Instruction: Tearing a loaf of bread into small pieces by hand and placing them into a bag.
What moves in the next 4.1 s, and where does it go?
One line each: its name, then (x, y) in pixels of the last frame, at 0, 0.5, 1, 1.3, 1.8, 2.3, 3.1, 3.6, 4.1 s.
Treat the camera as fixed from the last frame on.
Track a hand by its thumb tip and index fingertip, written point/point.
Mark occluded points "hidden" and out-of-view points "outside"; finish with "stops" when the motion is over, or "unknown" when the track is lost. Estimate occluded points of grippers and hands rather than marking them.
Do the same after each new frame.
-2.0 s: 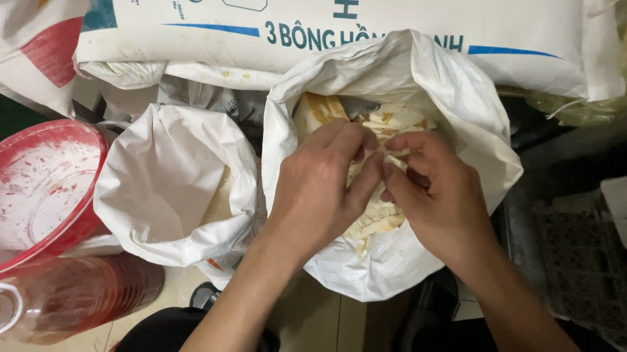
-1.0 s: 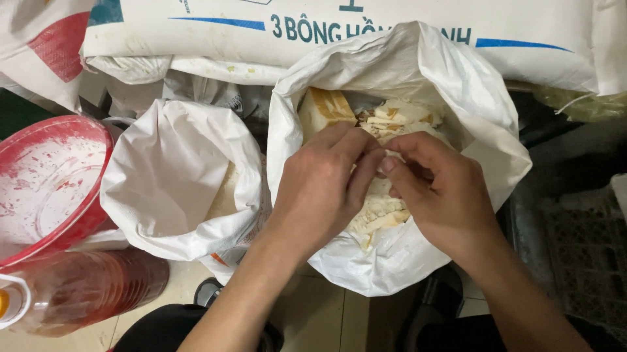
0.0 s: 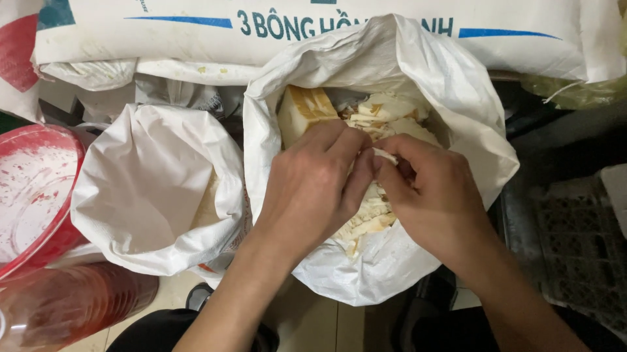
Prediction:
small white bread piece: (385, 155) (382, 162) (375, 159) (372, 165) (380, 152) (389, 151) (381, 156) (369, 154) (373, 160)
left hand: (368, 153)/(361, 159) (347, 157)/(337, 167) (357, 163)/(353, 165) (358, 171)/(345, 175) (354, 161)/(344, 164) (350, 153)/(345, 168) (363, 159)/(355, 166) (366, 162)/(357, 156) (354, 156)/(339, 166)
right hand: (382, 166)/(376, 166) (377, 168)/(372, 170) (370, 164)/(365, 153) (374, 168)/(368, 166) (376, 157)/(371, 144) (384, 155)/(375, 151) (383, 165)/(378, 158) (375, 161)/(372, 150) (373, 165)/(371, 159)

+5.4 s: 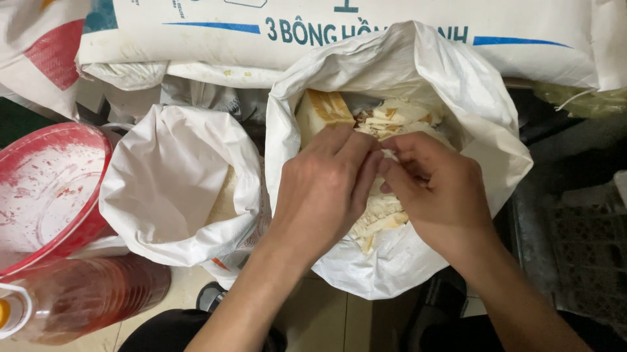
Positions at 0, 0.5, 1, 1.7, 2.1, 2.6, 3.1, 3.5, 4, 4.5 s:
small white bread piece: (388, 154) (385, 152) (393, 157) (394, 154) (391, 151) (394, 157) (395, 150) (398, 152) (392, 145) (394, 143)
left hand: (374, 152)/(365, 163) (376, 154)/(367, 159) (375, 149)/(369, 157) (378, 156)/(369, 162) (379, 153)/(371, 151) (379, 156)/(364, 160) (383, 155)/(375, 160) (366, 145)/(361, 150) (378, 150)/(369, 158) (382, 152)/(371, 158)
right hand: (388, 168)/(383, 151) (390, 161)/(378, 140) (395, 167)/(388, 161) (393, 160)/(388, 160) (394, 158)/(381, 145) (393, 163)/(388, 159) (396, 159)/(392, 151) (399, 156)/(395, 154) (391, 153)/(384, 147) (393, 151)/(388, 138)

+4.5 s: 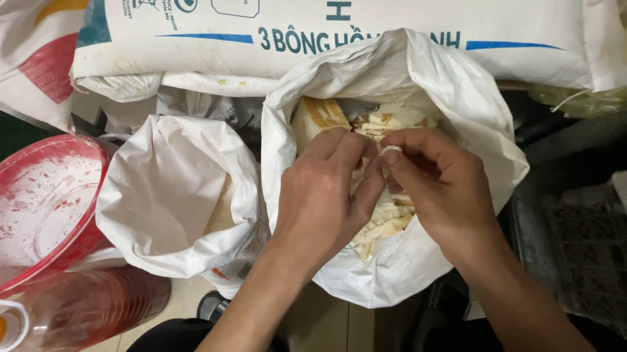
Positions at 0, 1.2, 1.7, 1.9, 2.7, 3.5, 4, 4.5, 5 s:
small white bread piece: (390, 150) (383, 150) (385, 152) (385, 152) (381, 160) (382, 157) (381, 155) (382, 156) (379, 165)
left hand: (378, 160)/(367, 166) (372, 157)/(370, 158) (372, 158)/(359, 171) (371, 155)/(360, 167) (367, 158)/(349, 175) (369, 161)/(356, 175) (372, 164)/(361, 173) (373, 156)/(360, 165) (374, 168)/(359, 179)
right hand: (389, 157)/(383, 145) (384, 158)/(377, 145) (387, 160)/(379, 154) (385, 158)/(377, 149) (387, 165)/(377, 159) (388, 162)/(382, 162) (386, 161)/(379, 163) (391, 158)/(380, 149) (386, 170)/(380, 170)

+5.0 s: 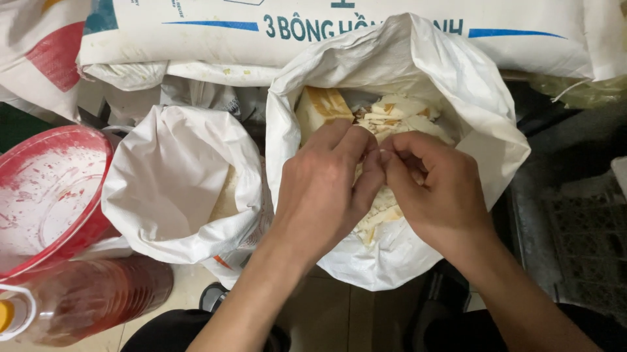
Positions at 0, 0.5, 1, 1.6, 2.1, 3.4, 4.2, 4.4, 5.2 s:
left hand: (378, 153)/(362, 164) (378, 150)/(364, 160) (374, 146)/(359, 162) (378, 151)/(364, 154) (382, 147)/(384, 142) (377, 151)/(375, 147) (348, 134)/(343, 144) (329, 125)/(328, 128) (396, 172)/(366, 164)
right hand: (389, 157)/(383, 157) (393, 155)/(380, 146) (395, 149)/(383, 145) (393, 147)/(387, 148) (392, 149)/(384, 154) (388, 153)/(382, 151) (410, 129)/(407, 127) (414, 122)/(412, 119) (435, 108)/(418, 103)

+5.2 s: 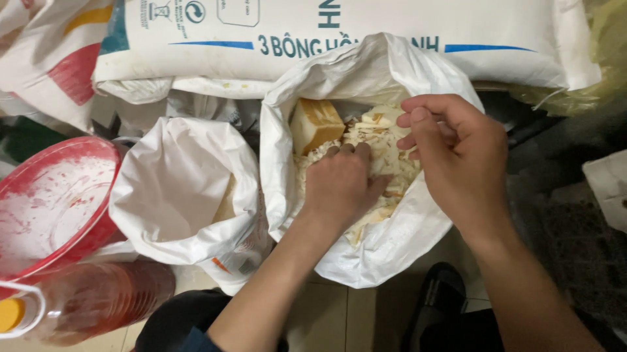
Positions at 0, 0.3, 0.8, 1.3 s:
larger white bread slice: hidden (352, 147) (372, 141) (384, 153)
left hand: (388, 175)/(361, 168) (363, 144)/(360, 144) (358, 143)/(362, 134) (354, 149)/(353, 154)
right hand: (417, 112)/(402, 108) (416, 112)/(404, 109) (369, 149)/(370, 132) (366, 154)/(366, 144)

